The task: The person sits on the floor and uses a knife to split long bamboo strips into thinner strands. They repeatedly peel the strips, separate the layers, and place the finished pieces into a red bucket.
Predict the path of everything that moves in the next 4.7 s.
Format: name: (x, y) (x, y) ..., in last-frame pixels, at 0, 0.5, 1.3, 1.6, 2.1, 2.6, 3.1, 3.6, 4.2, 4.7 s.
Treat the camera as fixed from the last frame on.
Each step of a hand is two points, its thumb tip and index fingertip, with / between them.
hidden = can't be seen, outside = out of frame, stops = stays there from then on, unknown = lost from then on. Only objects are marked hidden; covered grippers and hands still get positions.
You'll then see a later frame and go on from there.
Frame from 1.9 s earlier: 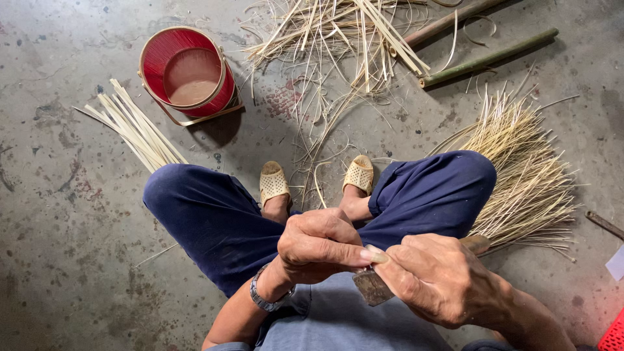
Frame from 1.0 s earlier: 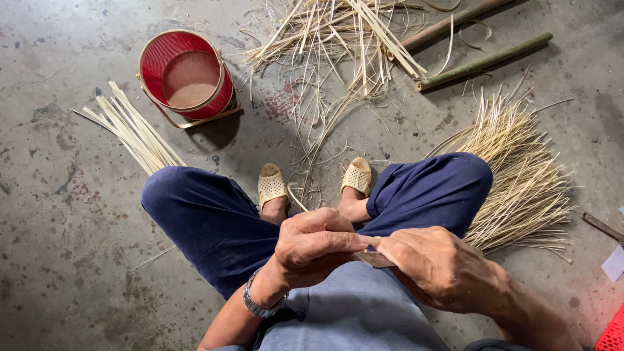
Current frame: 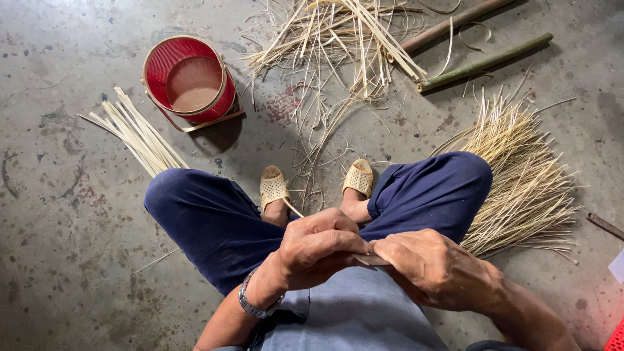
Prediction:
knife with wooden handle: (380, 260) (386, 252) (385, 233) (401, 227) (385, 224) (392, 218) (393, 221) (385, 223) (395, 217) (376, 220)
long thin bamboo strip: (300, 215) (364, 242) (370, 229) (368, 223) (398, 225) (414, 219) (441, 222) (449, 220) (459, 212) (463, 211)
left hand: (366, 260)/(365, 245) (363, 249)/(360, 235) (363, 240)/(361, 222) (343, 226)/(338, 217) (368, 229)/(363, 217) (348, 225)/(344, 217) (355, 236)/(352, 208) (351, 231)/(348, 222) (341, 225)/(341, 217) (359, 228)/(358, 216)
right hand: (388, 271)/(378, 247) (377, 260)/(374, 241) (384, 245)/(376, 232) (402, 238)/(393, 227) (381, 234)/(383, 233) (391, 233)/(382, 216) (391, 232)/(392, 230) (384, 233)/(382, 228) (396, 228)/(388, 216) (375, 233)/(375, 228)

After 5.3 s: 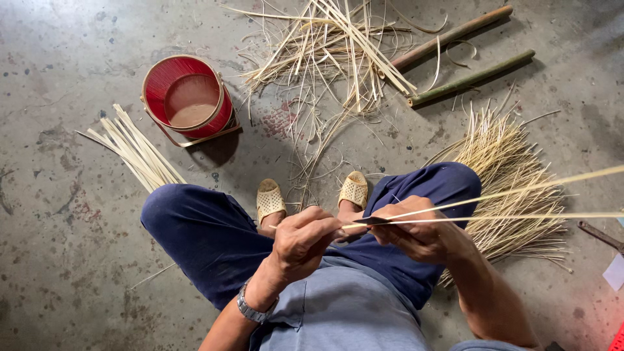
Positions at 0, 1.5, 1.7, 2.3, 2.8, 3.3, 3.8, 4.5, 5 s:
knife with wooden handle: (376, 221) (374, 221) (365, 224) (372, 222) (357, 232) (347, 236) (394, 216) (461, 230) (495, 236)
long thin bamboo strip: (458, 212) (465, 206) (468, 204) (468, 206) (472, 162) (389, 120) (323, 97) (444, 106) (544, 164)
left hand: (338, 233)/(339, 225) (334, 235)/(335, 227) (346, 235)/(347, 221) (334, 236)/(334, 225) (341, 202)/(364, 187) (375, 170)/(384, 174) (336, 114)/(342, 112) (353, 143)/(356, 147) (323, 181)/(322, 185)
right hand: (376, 231)/(375, 231) (373, 232)/(374, 231) (368, 236)/(360, 228) (370, 234)/(375, 233) (364, 243)/(362, 240) (359, 245)/(348, 239) (372, 199)/(363, 196) (435, 209)/(432, 210) (494, 192)/(491, 198)

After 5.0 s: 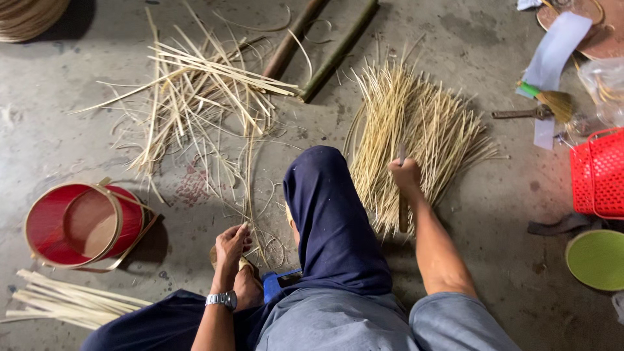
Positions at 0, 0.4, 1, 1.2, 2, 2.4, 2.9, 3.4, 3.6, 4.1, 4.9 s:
knife with wooden handle: (403, 190) (393, 192) (301, 249) (290, 242) (279, 234) (286, 234) (284, 232) (289, 239) (299, 236) (265, 261) (270, 296)
long thin bamboo strip: hidden hidden hidden hidden hidden (246, 208) (244, 199) (231, 191) (248, 174) (186, 207) (149, 304)
left hand: (245, 224)/(249, 226) (245, 226)/(248, 230) (254, 242)/(250, 246) (256, 239)/(250, 241) (254, 238)/(250, 242) (257, 237)/(248, 243) (256, 235)/(250, 237) (245, 228)/(242, 222) (252, 236)/(249, 225) (148, 271)/(131, 229) (212, 340)/(186, 330)
right hand: (381, 153)/(383, 159) (372, 166)/(377, 177) (280, 223)/(272, 229) (272, 223)/(263, 229) (262, 219)/(253, 225) (272, 220)/(264, 227) (273, 220)/(265, 227) (268, 220)/(259, 221) (278, 200)/(270, 194) (231, 256)/(227, 252) (264, 308)/(237, 297)

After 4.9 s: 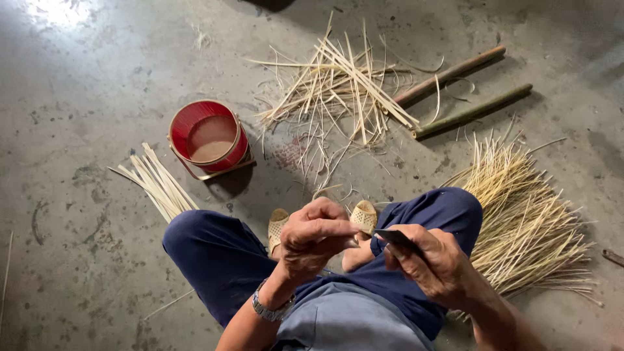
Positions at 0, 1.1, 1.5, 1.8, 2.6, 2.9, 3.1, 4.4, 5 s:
knife with wooden handle: (408, 246) (378, 261) (383, 279) (381, 289) (394, 260) (393, 251) (398, 238) (378, 238) (375, 234)
long thin bamboo strip: (336, 200) (318, 210) (315, 215) (316, 218) (352, 244) (353, 239) (353, 235) (427, 228) (452, 222)
left hand: (356, 249)/(355, 229) (363, 262)/(362, 244) (359, 271)/(358, 256) (362, 279)/(361, 263) (354, 254)/(353, 235) (357, 259)/(359, 227) (343, 241)/(341, 225) (352, 243)/(353, 233) (347, 242)/(345, 228)
right hand: (395, 252)/(384, 233) (378, 271)/(369, 253) (381, 285)/(367, 260) (384, 292)/(372, 271) (385, 259)/(382, 247) (380, 259)/(374, 248) (392, 246)/(387, 239) (377, 247)/(382, 246) (373, 243)/(377, 244)

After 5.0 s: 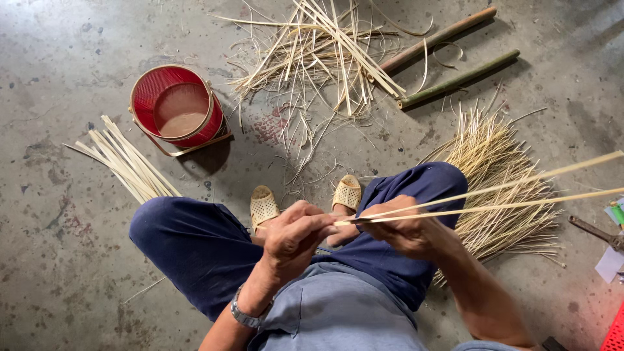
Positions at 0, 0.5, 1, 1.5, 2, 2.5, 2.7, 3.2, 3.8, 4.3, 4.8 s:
knife with wooden handle: (367, 220) (386, 212) (371, 216) (377, 212) (384, 207) (353, 219) (345, 235) (345, 238) (382, 219) (373, 223) (374, 222)
long thin bamboo strip: (449, 207) (442, 200) (458, 198) (464, 192) (462, 189) (470, 180) (438, 168) (408, 131) (298, 113) (290, 115) (318, 127)
left hand: (337, 231)/(335, 216) (320, 225)/(317, 211) (336, 237)/(330, 204) (322, 227)/(319, 213) (318, 222)/(316, 204) (335, 233)/(339, 213) (346, 200)/(366, 184) (372, 195)/(380, 196) (307, 122)/(312, 116) (296, 123)/(308, 118) (299, 130)/(310, 127)
right hand: (364, 230)/(369, 231) (382, 223)/(372, 216) (370, 227)/(376, 229) (372, 224)/(366, 220) (381, 221)/(370, 212) (355, 230)/(362, 233) (354, 243)/(359, 243) (358, 249)/(336, 244) (349, 205)/(342, 190) (352, 202)/(344, 199) (355, 200)/(349, 197)

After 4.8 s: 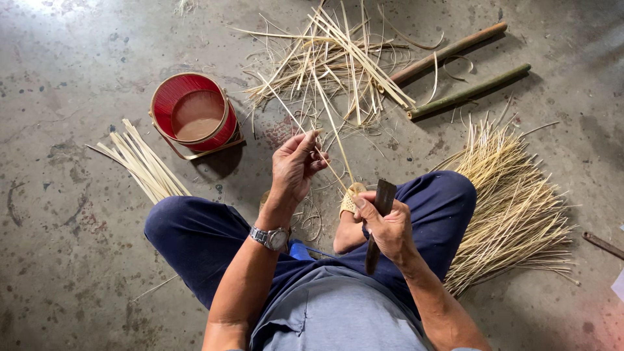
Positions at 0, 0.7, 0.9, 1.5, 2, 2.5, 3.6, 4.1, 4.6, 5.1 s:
knife with wooden handle: (378, 226) (376, 233) (392, 237) (483, 249) (497, 249) (409, 269) (423, 261) (447, 236) (445, 228) (414, 247)
long thin bamboo strip: (327, 132) (342, 124) (379, 118) (560, 174) (537, 125) (361, 236) (365, 230) (334, 176) (334, 195) (346, 213)
left hand: (309, 134)/(319, 131) (332, 150)/(337, 139) (348, 154)/(357, 148) (329, 189)/(334, 187) (347, 153)/(353, 152) (230, 68)/(237, 61) (129, 17)/outside (403, 234)/(418, 215) (400, 226)/(408, 205) (376, 245)/(377, 228)
right hand: (360, 204)/(354, 200) (354, 207)/(350, 207) (375, 211)/(372, 209) (489, 220)/(485, 226) (487, 224)/(479, 226) (385, 267)/(386, 271) (399, 259)/(400, 257) (421, 234)/(426, 234) (412, 223)/(410, 218) (403, 252)/(398, 237)

